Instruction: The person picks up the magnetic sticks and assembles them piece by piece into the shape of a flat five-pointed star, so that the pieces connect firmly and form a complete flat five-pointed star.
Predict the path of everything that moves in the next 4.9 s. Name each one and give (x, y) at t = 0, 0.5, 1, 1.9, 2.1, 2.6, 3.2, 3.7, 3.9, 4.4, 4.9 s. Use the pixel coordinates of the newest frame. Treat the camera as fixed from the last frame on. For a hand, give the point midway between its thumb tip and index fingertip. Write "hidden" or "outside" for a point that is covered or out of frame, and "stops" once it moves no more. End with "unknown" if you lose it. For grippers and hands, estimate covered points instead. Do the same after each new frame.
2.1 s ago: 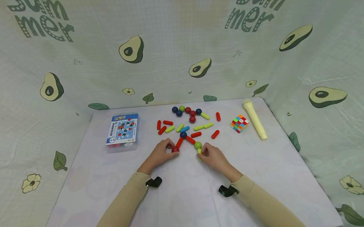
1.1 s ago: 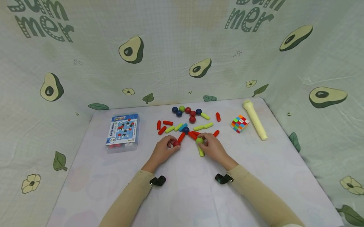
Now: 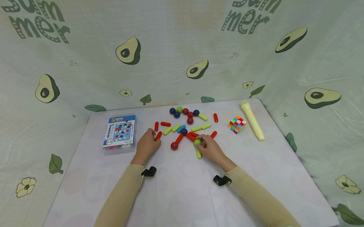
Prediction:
red magnetic stick: (159, 136) (158, 138) (157, 137) (171, 153) (172, 154) (171, 157) (172, 157) stops
left hand: (157, 138) (159, 140) (159, 139) (172, 155) (173, 154) (175, 150) stops
right hand: (197, 144) (197, 144) (197, 144) (197, 144) (197, 144) (197, 145) (196, 144) (196, 144) (196, 144) (197, 129) (191, 122)

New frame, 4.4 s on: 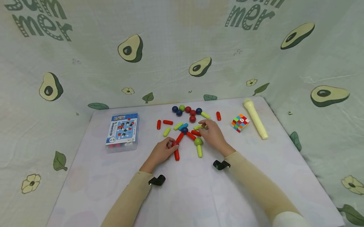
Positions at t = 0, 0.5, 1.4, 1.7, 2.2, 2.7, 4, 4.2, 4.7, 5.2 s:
red magnetic ball: (192, 119) (192, 119) (195, 123) (195, 131) (195, 144) (188, 157) (181, 163) stops
left hand: (177, 146) (178, 147) (178, 147) (178, 146) (181, 156) (180, 157) (180, 154) (180, 154) (178, 147) (175, 146)
right hand: (200, 127) (193, 120) (194, 124) (194, 132) (193, 146) (186, 160) (181, 166) (181, 166) (185, 163) (195, 144)

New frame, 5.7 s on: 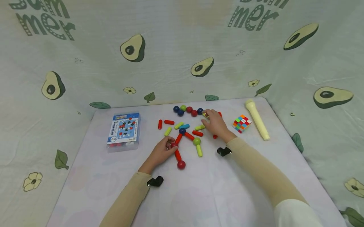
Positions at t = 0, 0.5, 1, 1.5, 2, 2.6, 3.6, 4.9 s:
dark blue magnetic ball: (200, 111) (200, 112) (201, 114) (204, 113) (206, 122) (208, 148) (208, 156) (203, 161)
left hand: (176, 145) (177, 145) (177, 145) (177, 145) (177, 145) (181, 144) (203, 150) (187, 153)
right hand: (203, 117) (202, 111) (202, 116) (205, 114) (205, 123) (207, 150) (207, 159) (219, 137)

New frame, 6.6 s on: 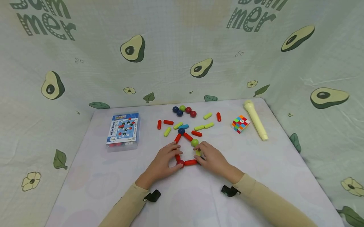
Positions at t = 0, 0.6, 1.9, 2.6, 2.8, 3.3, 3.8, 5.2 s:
magnetic stick and ball assembly: (186, 149) (186, 153) (183, 150) (180, 149) (180, 149) (180, 147) (176, 146) (177, 147)
red magnetic stick: (177, 157) (176, 159) (172, 155) (169, 156) (170, 156) (167, 152) stops
red magnetic ball: (181, 163) (177, 168) (174, 164) (172, 164) (172, 164) hidden hidden hidden
dark blue magnetic ball: (200, 164) (199, 166) (195, 161) (192, 160) (192, 160) (192, 159) stops
red magnetic stick: (191, 163) (188, 167) (185, 162) (182, 161) stops
red magnetic stick: (197, 134) (197, 134) (197, 134) (197, 134) (197, 134) (202, 135) (203, 150) (198, 153)
left hand: (183, 161) (177, 149) (171, 145) (168, 145) (169, 144) (195, 162) stops
right hand: (195, 156) (194, 147) (196, 142) (202, 135) (202, 134) (205, 138) (204, 152) (211, 132)

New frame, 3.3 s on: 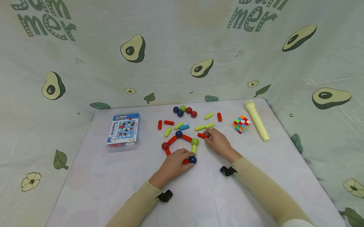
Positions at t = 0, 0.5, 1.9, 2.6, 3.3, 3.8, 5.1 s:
red magnetic stick: (202, 136) (203, 150) (199, 153) stops
lime green magnetic stick: (210, 125) (210, 125) (211, 131) (210, 142) (201, 143) stops
right hand: (206, 138) (205, 152) (212, 132) (209, 143) (201, 146) (201, 145) (195, 122)

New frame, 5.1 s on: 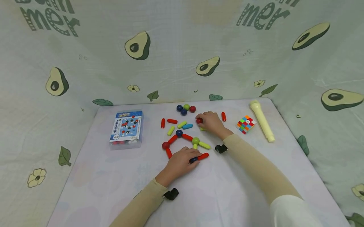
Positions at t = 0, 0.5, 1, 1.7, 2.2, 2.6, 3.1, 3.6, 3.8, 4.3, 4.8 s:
magnetic stick and ball assembly: (181, 146) (181, 146) (181, 146) (184, 150) (185, 150) (185, 151) (189, 149) (187, 150) (187, 151) (186, 151) (183, 150)
red magnetic stick: (169, 153) (169, 153) (169, 154) (168, 151) (169, 152) (171, 152) (173, 153) (170, 147) (170, 148) (170, 146) (169, 141)
red magnetic ball: hidden hidden (173, 163) hidden hidden hidden hidden hidden (167, 158) (167, 154) (164, 149)
dark blue magnetic ball: (193, 160) (194, 159) (194, 159) (193, 160) (193, 160) (194, 160) (198, 160) (192, 165) (189, 168) hidden hidden
red magnetic stick: (203, 156) (204, 156) (204, 155) (203, 156) (203, 156) (203, 156) (208, 157) (200, 168) (199, 168) (196, 169) (189, 169)
lime green magnetic stick: (205, 145) (205, 145) (204, 145) (205, 145) (206, 147) (205, 148) (208, 148) (204, 159) (203, 159) (202, 161) (196, 162)
red magnetic ball: (200, 120) (211, 136) (214, 151) (213, 153) (213, 153) (213, 152) (218, 154) (210, 169) (209, 169) (205, 172) (197, 173)
lime green magnetic stick: (203, 129) (203, 129) (203, 129) (203, 129) (203, 129) (203, 129) (203, 129) (203, 129) (203, 129) (206, 129) (205, 148)
left hand: (202, 161) (203, 159) (205, 158) (205, 147) (206, 148) (205, 149) (205, 160) (195, 165) (199, 155) (202, 154) (198, 154)
right hand: (199, 122) (210, 139) (214, 154) (214, 155) (213, 155) (213, 154) (217, 157) (216, 160) (215, 148) (207, 132) (207, 150)

